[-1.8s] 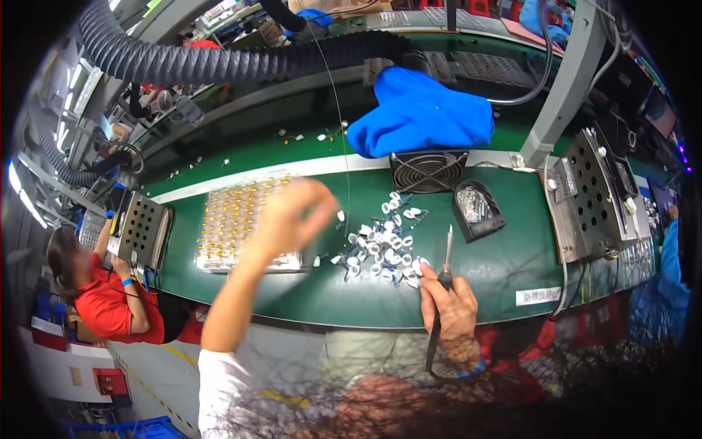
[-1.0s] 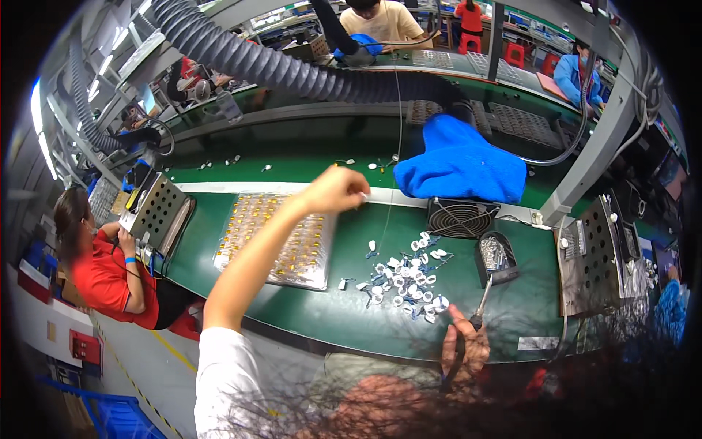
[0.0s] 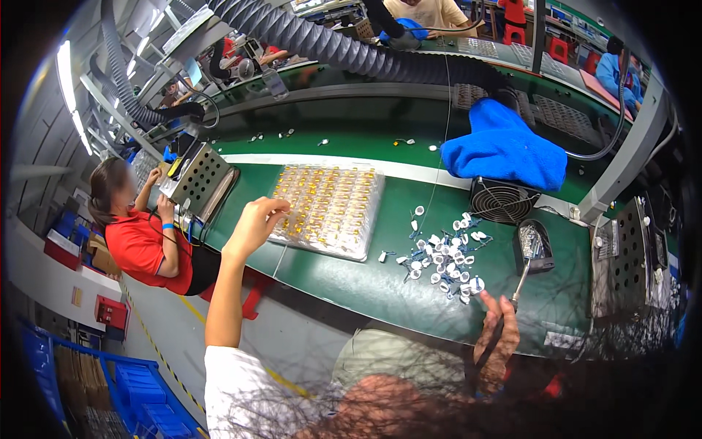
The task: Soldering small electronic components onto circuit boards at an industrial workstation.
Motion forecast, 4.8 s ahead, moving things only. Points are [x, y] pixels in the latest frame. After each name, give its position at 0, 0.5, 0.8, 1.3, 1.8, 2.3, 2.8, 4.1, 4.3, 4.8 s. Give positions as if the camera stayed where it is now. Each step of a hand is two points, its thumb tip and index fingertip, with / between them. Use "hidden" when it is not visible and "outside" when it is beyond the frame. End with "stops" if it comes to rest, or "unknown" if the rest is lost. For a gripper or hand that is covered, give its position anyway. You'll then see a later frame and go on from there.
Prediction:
black-handled soldering iron: [510, 308] [507, 304] [508, 305] [504, 320] [496, 339] [486, 341] stops
small yellow battery: hidden hidden [285, 223] [339, 241] [405, 262] [472, 283] stops
left hand: [284, 215]/[288, 205] [281, 225]/[283, 216] [282, 226]/[285, 216] [435, 266]/[443, 261] [465, 279]/[471, 274] [466, 282]/[471, 279] [468, 284]/[472, 279] stops
right hand: [487, 313]/[499, 298] [486, 309]/[498, 295] [485, 309]/[498, 295] [476, 328]/[504, 302] [483, 338]/[503, 326] [475, 341]/[493, 328] stops

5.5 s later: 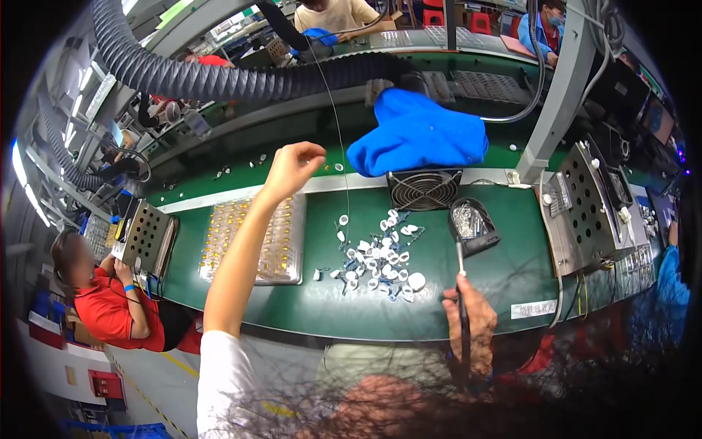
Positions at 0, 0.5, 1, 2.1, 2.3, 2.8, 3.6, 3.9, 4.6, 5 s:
black-handled soldering iron: [462, 288] [460, 291] [451, 296] [450, 293] [451, 292] [461, 302] [446, 331] [444, 332] [443, 332] [458, 334]
white earbud shell with circuit board: hidden [298, 182] [414, 279] stops
left hand: [318, 165]/[320, 156] [314, 182]/[317, 172] [404, 280]/[406, 270] [210, 220]/[212, 209] [212, 215]/[211, 205] [373, 265]/[380, 260] [407, 277]/[415, 275] stops
right hand: [444, 302]/[459, 275] [438, 306]/[456, 279] [434, 303]/[433, 294] [428, 304]/[427, 292] [427, 302]/[430, 289] [437, 311]/[446, 292] [438, 332]/[451, 316] [435, 333]/[447, 318] [435, 334]/[446, 318] [448, 335]/[462, 321]

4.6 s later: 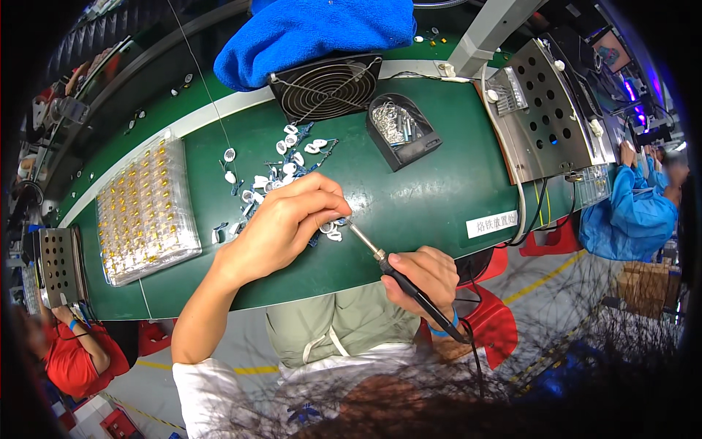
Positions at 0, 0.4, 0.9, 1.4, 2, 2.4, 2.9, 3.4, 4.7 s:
black-handled soldering iron: [393, 272] [412, 271] [399, 271] [407, 270] [394, 271] [393, 271] [397, 272] [420, 194] [469, 217]
white earbud shell with circuit board: [341, 219] [343, 215] [342, 216] [346, 214] [346, 215] [346, 215] [346, 216] [327, 227] hidden
left hand: [335, 215]/[342, 210] [335, 218]/[346, 207] [329, 218]/[339, 198] [333, 221]/[342, 210] [329, 221]/[338, 211] [330, 221]/[338, 211] [332, 222]/[341, 210] [311, 219]/[317, 210] [254, 58]/[259, 54]
right hand: [383, 275]/[393, 255] [399, 275]/[413, 255] [387, 275]/[403, 256] [394, 273]/[409, 254] [383, 275]/[397, 256] [384, 274]/[395, 255] [386, 276]/[399, 256] [409, 204]/[417, 172] [449, 236]/[461, 219]

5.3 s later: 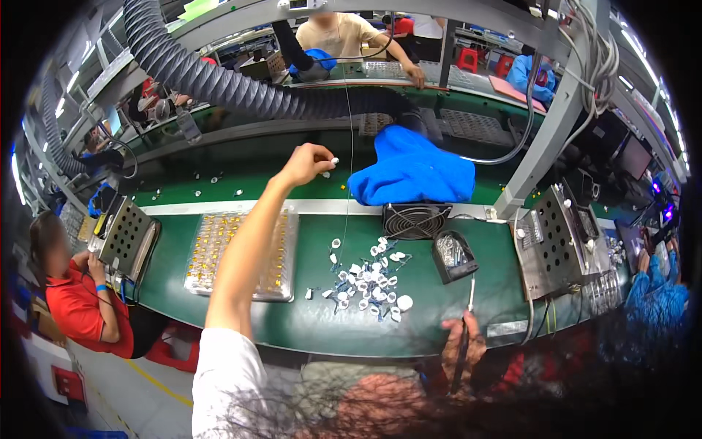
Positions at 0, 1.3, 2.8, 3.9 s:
black-handled soldering iron: [466, 327] [445, 320] [445, 322] [427, 351]
white earbud shell with circuit board: [335, 161] [319, 233] stops
left hand: [334, 171]/[334, 166] [383, 309]/[388, 305] [335, 266]/[340, 257] [392, 307]/[400, 298]
right hand: [456, 325]/[466, 312] [428, 326]/[430, 315] [420, 331]/[429, 317] [417, 354]/[434, 341]

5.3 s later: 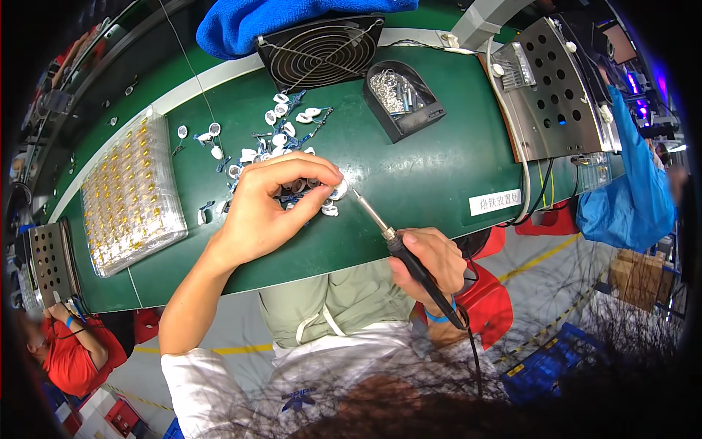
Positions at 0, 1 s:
black-handled soldering iron: [400, 251] [382, 251]
right hand: [384, 258]/[404, 234] [372, 254]/[382, 237]

